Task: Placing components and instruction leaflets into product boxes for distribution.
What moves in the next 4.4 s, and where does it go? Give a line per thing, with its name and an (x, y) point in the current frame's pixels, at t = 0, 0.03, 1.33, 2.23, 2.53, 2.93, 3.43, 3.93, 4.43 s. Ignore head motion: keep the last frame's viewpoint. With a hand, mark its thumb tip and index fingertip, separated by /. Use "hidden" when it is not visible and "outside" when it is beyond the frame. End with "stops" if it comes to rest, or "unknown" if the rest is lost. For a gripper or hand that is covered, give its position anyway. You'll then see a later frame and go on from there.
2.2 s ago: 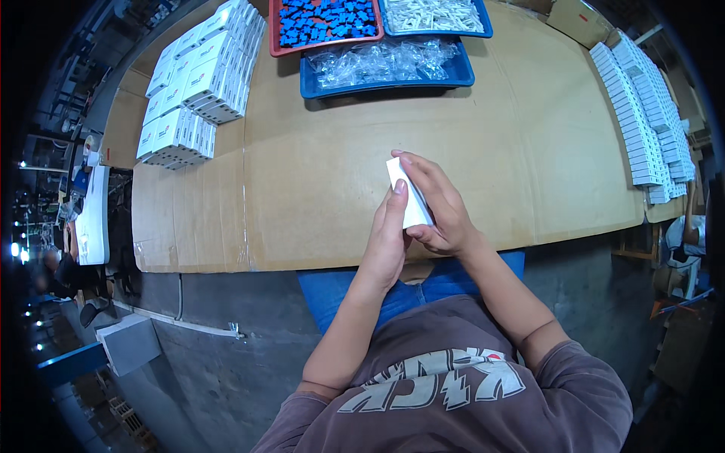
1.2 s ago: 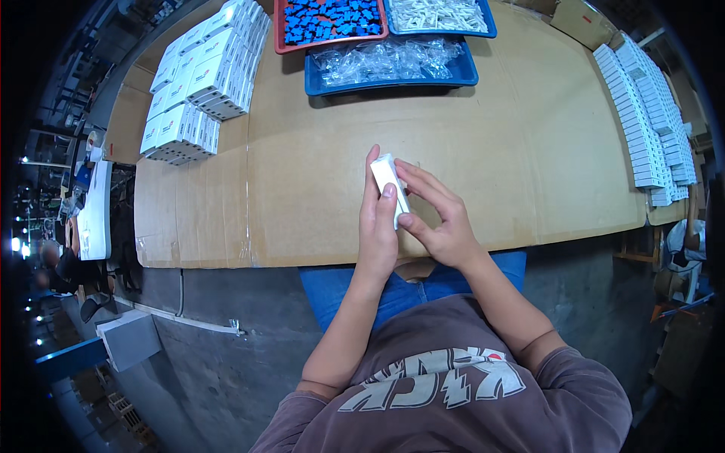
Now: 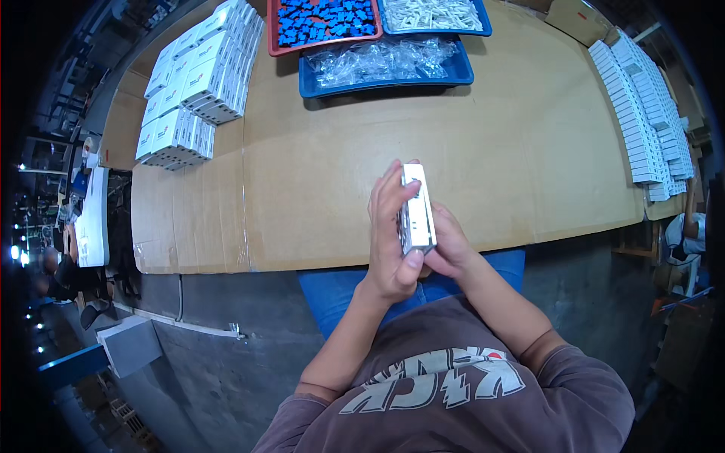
small white product box: (417, 208) (421, 211) (391, 226) (390, 211) (403, 214) (416, 228) (420, 210) (381, 208) (380, 211)
left hand: (414, 249)/(404, 179) (420, 257)/(418, 186) (395, 249)/(378, 186) (413, 261)/(369, 170) (360, 204)/(396, 174) (382, 204)/(425, 193) (394, 205)/(423, 194) (344, 197)/(394, 185) (345, 199)/(394, 190)
right hand: (428, 195)/(398, 194) (427, 196)/(397, 199) (397, 232)/(391, 198) (414, 221)/(399, 189) (409, 255)/(400, 190) (410, 271)/(408, 197) (445, 244)/(418, 177) (406, 231)/(399, 190) (404, 230)/(398, 203)

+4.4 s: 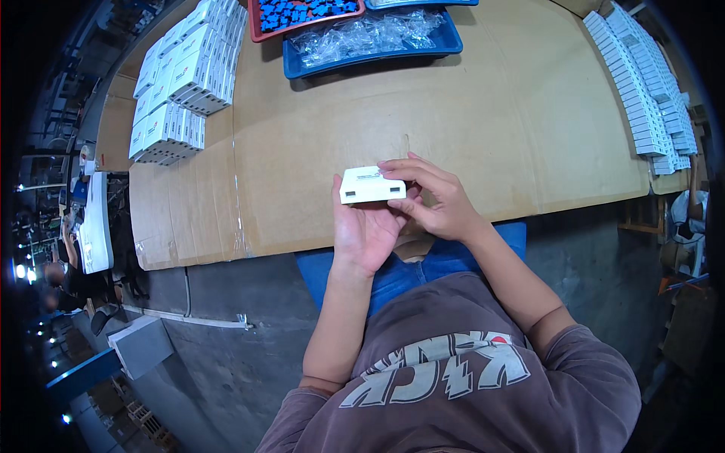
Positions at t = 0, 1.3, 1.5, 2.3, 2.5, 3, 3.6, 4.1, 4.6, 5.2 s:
small white product box: (372, 186) (362, 182) (370, 177) (366, 184) (370, 188) (363, 199) (388, 203) (370, 201) (370, 200) (394, 191)
left hand: (335, 175)/(386, 164) (347, 179)/(369, 167) (374, 181)/(343, 143) (350, 199)/(347, 152) (360, 209)/(355, 155) (344, 225)/(334, 155) (396, 230)/(370, 157) (377, 225)/(352, 164) (375, 221)/(351, 168) (363, 180)/(399, 168)
right hand: (397, 204)/(388, 176) (389, 197)/(377, 176) (402, 176)/(387, 161) (380, 215)/(376, 176) (388, 217)/(384, 177) (397, 180)/(371, 175) (399, 172)/(378, 179) (376, 207)/(369, 179) (385, 200)/(370, 175) (390, 224)/(390, 156)

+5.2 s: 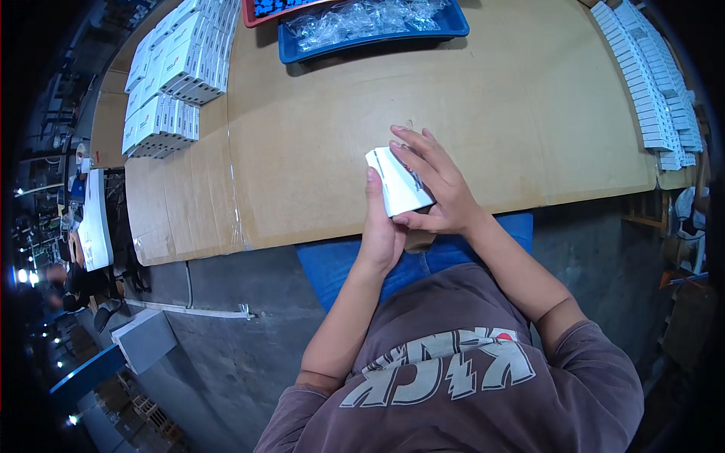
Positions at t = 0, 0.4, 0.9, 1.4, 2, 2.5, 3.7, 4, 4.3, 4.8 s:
small white product box: (398, 181) (397, 185) (373, 166) (372, 167) (372, 173) (367, 178) (372, 180) (370, 189) (357, 186) (376, 186)
left hand: (365, 169)/(402, 156) (368, 174)/(402, 163) (349, 164)/(377, 152) (362, 168)/(383, 159) (365, 171)/(390, 167) (359, 180)/(383, 169) (364, 174)/(350, 140) (355, 190)/(349, 147) (335, 188)/(331, 140) (352, 207)/(346, 139)
right hand: (394, 216)/(393, 144) (399, 222)/(391, 154) (409, 177)/(391, 145) (395, 191)/(386, 159) (398, 189)/(387, 163) (393, 195)/(381, 168) (385, 193)/(379, 161) (387, 197)/(379, 166) (398, 166)/(380, 154) (402, 162)/(376, 175)

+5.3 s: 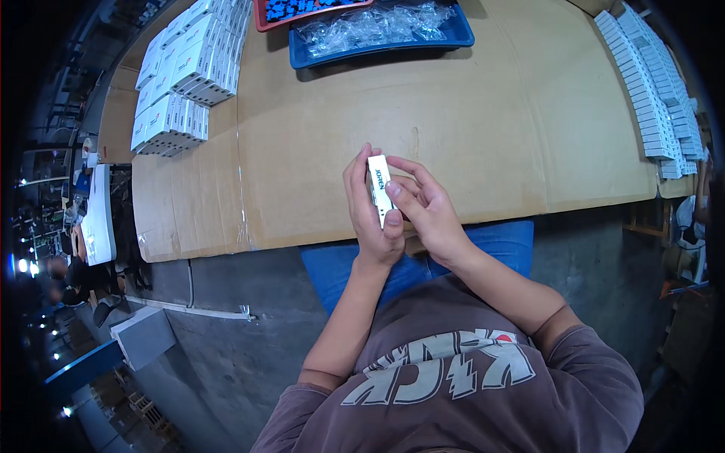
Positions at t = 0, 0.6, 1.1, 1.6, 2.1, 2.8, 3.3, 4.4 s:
small white product box: (381, 190) (377, 203) (375, 184) (399, 178) (406, 183) (377, 171) (375, 171) (377, 183)
left hand: (394, 213)/(361, 148) (370, 223)/(362, 166) (381, 220)/(349, 152) (371, 174)/(400, 156) (383, 176)/(413, 164) (352, 169)/(384, 158) (375, 172)/(380, 158) (398, 219)/(354, 146)
right hand: (388, 187)/(387, 166) (384, 206)/(375, 176) (392, 186)/(381, 163) (397, 214)/(395, 150) (406, 222)/(400, 153) (403, 203)/(386, 161) (400, 191)/(392, 163) (395, 184)/(380, 173)

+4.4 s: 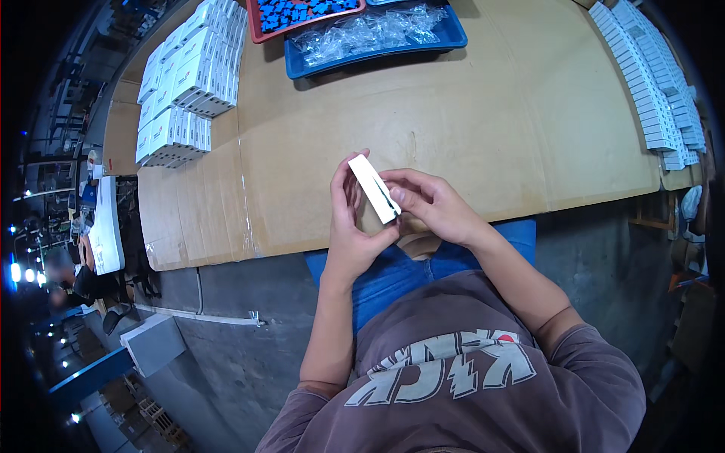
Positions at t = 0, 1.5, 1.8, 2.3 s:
small white product box: (375, 189) (358, 201) (355, 193) (374, 193)
left hand: (397, 224)/(351, 154) (335, 227)/(336, 158) (303, 211)/(331, 143) (357, 212)/(350, 144)
right hand: (393, 190)/(378, 179) (378, 233)/(371, 188) (396, 179)/(377, 186) (399, 175)/(380, 181)

